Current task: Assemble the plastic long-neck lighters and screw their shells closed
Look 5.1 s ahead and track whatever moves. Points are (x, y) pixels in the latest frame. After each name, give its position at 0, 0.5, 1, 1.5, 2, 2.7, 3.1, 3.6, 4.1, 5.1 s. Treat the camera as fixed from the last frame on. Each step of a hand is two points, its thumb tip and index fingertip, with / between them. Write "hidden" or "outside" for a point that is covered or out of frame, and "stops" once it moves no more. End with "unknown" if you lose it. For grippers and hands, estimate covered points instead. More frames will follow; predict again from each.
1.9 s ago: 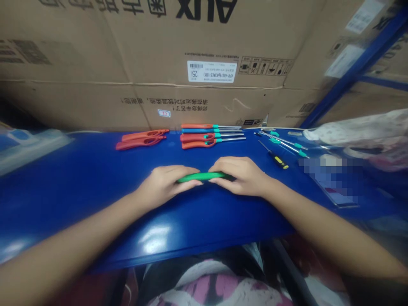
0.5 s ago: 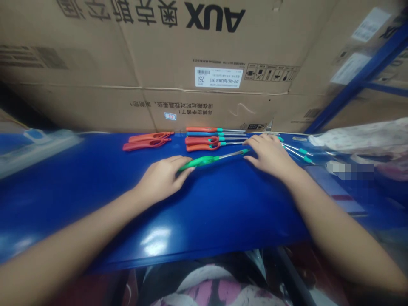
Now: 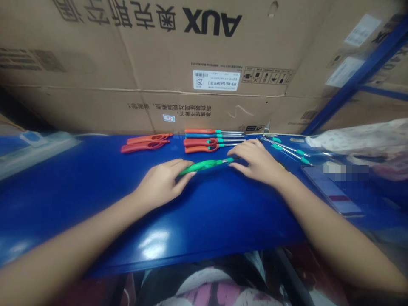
green long-neck lighter: (210, 164) (212, 165) (213, 171) (212, 176) (213, 175) (216, 180) (220, 181) (221, 184) (221, 184) (225, 186)
black and yellow screwdriver: (280, 166) (280, 166) (280, 166) (280, 166) (280, 166) (276, 157) (274, 153) (179, 159) (177, 159) (232, 159)
left hand: (193, 174)/(195, 168) (194, 175)/(195, 169) (196, 180)/(199, 174) (197, 185)/(200, 181) (199, 184)/(202, 173) (195, 187)/(199, 176) (199, 192)/(203, 180) (205, 198)/(207, 184) (203, 196)/(209, 184) (206, 183)/(206, 180)
right hand: (231, 164)/(230, 159) (229, 166)/(227, 163) (226, 172)/(221, 172) (226, 176)/(221, 177) (223, 176)/(222, 177) (262, 163)/(258, 157) (274, 158)/(271, 151) (188, 157)/(190, 158) (187, 155)/(191, 156) (238, 135)/(238, 151)

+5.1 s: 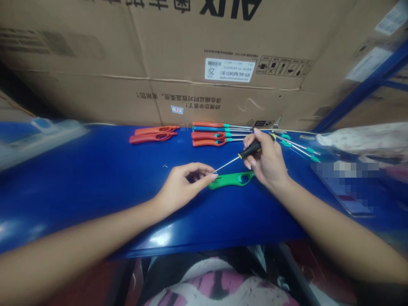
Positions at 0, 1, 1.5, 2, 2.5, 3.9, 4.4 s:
left hand: (217, 176)/(215, 173) (216, 185)/(216, 184) (215, 183)/(213, 182) (217, 185)/(214, 181) (217, 182)/(216, 184) (214, 190)/(219, 174) (214, 187)/(218, 179)
right hand: (254, 127)/(251, 145) (247, 137)/(247, 147) (242, 162)/(247, 126) (236, 168)/(250, 122) (239, 160)/(257, 118) (236, 165)/(259, 120) (229, 167)/(244, 129)

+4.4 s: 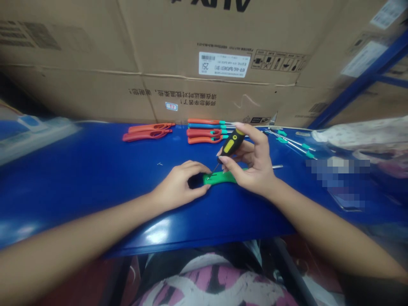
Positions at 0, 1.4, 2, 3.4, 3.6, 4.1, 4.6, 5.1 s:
black and yellow screwdriver: (230, 146) (227, 148) (219, 147) (218, 144) (223, 146) (218, 148) (215, 151) (225, 149)
right hand: (222, 164)/(236, 125) (221, 165)/(232, 126) (217, 161)/(219, 126) (224, 138)/(210, 122) (217, 146)/(213, 129) (223, 143)/(205, 130) (215, 152)/(204, 136) (218, 146)/(214, 132)

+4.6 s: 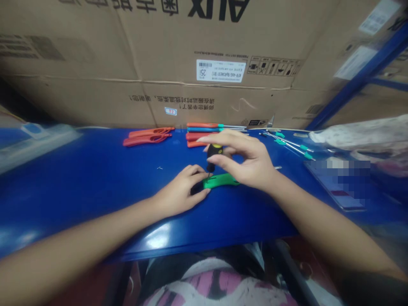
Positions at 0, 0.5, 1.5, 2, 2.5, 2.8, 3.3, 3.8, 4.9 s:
black and yellow screwdriver: (214, 155) (223, 152) (213, 154) (220, 154) (214, 151) stops
right hand: (214, 156)/(203, 140) (216, 150)/(212, 136) (210, 159)/(199, 143) (212, 155)/(205, 141) (217, 149)/(200, 138) (213, 153)/(205, 140) (216, 149)/(200, 135) (213, 149)/(207, 139) (215, 152)/(202, 140)

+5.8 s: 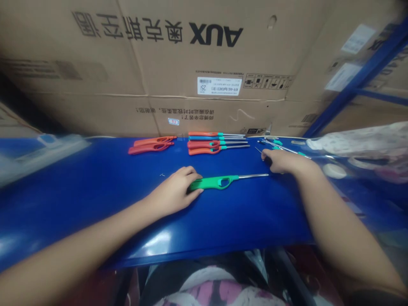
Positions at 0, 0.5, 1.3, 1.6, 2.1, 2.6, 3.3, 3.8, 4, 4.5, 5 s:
green long-neck lighter: (220, 182) (208, 167) (210, 140) stops
black and yellow screwdriver: (267, 159) (271, 160) (279, 161) stops
red lighter shell half: (149, 148) (149, 148) (149, 148) (149, 148) (157, 143) (158, 143) (218, 189) (219, 179) (222, 172) (226, 193) (225, 192)
red lighter shell half: (149, 150) (149, 150) (149, 150) (149, 150) (157, 147) (158, 146) (218, 191) (218, 182) (219, 180) (217, 175) (218, 174)
left hand: (203, 189)/(204, 181) (193, 169)/(194, 163) (200, 141)/(198, 138) (201, 143)/(199, 136) (162, 145)/(160, 144) (161, 148)/(160, 149) (216, 192)/(219, 190) (208, 186)/(211, 174) (208, 185)/(209, 172) (205, 181)/(207, 170) (212, 190)/(215, 180)
right hand: (277, 171)/(263, 163) (266, 164)/(257, 158) (240, 177)/(246, 178) (239, 178)/(246, 178) (242, 170)/(230, 168) (236, 167)/(229, 167) (224, 192)/(226, 191) (234, 189)/(241, 186) (233, 173)/(238, 176) (238, 184)/(243, 189) (236, 185)/(232, 177)

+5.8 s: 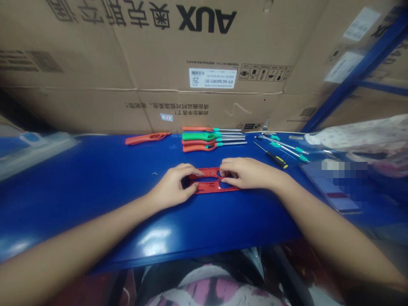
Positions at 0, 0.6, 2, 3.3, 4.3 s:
red lighter shell half: (214, 187) (212, 189) (211, 182) (210, 181) (206, 182)
red lighter shell half: (210, 173) (209, 173) (208, 167) (207, 166) (218, 162)
metal lighter neck with teal fittings: (289, 150) (289, 150) (283, 145) (277, 139) (272, 135)
left hand: (197, 183)/(204, 177) (197, 186)/(204, 179) (204, 190)/(208, 181) (202, 189)/(207, 181) (268, 127)/(263, 124)
right hand: (225, 181)/(225, 180) (224, 181)/(224, 181) (282, 149)/(284, 143) (283, 144)/(283, 141) (277, 137)/(281, 138)

